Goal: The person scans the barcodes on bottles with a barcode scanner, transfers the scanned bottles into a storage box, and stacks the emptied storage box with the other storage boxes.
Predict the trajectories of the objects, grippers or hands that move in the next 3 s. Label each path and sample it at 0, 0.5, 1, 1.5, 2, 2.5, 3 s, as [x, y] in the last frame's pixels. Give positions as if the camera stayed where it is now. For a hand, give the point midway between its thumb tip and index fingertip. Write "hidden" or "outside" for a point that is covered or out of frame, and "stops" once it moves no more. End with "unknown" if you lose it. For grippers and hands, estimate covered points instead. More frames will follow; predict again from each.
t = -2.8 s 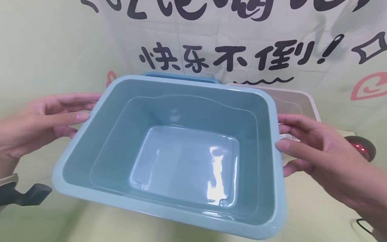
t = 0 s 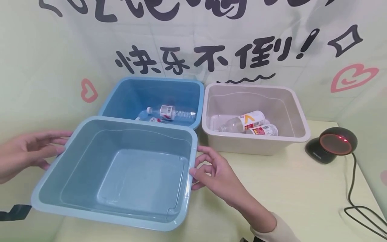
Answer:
left hand: [63, 141] [68, 144] [71, 147] [70, 148] [91, 151] [153, 163] [187, 165]
right hand: [186, 159] [186, 160] [186, 161] [188, 160] [204, 157] [223, 158] [240, 156]

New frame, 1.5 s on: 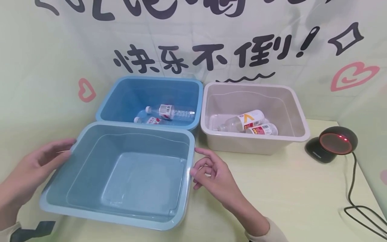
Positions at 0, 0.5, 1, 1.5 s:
left hand: [68, 148] [89, 151] [151, 164] [185, 166]
right hand: [186, 160] [203, 157] [222, 158] [239, 156]

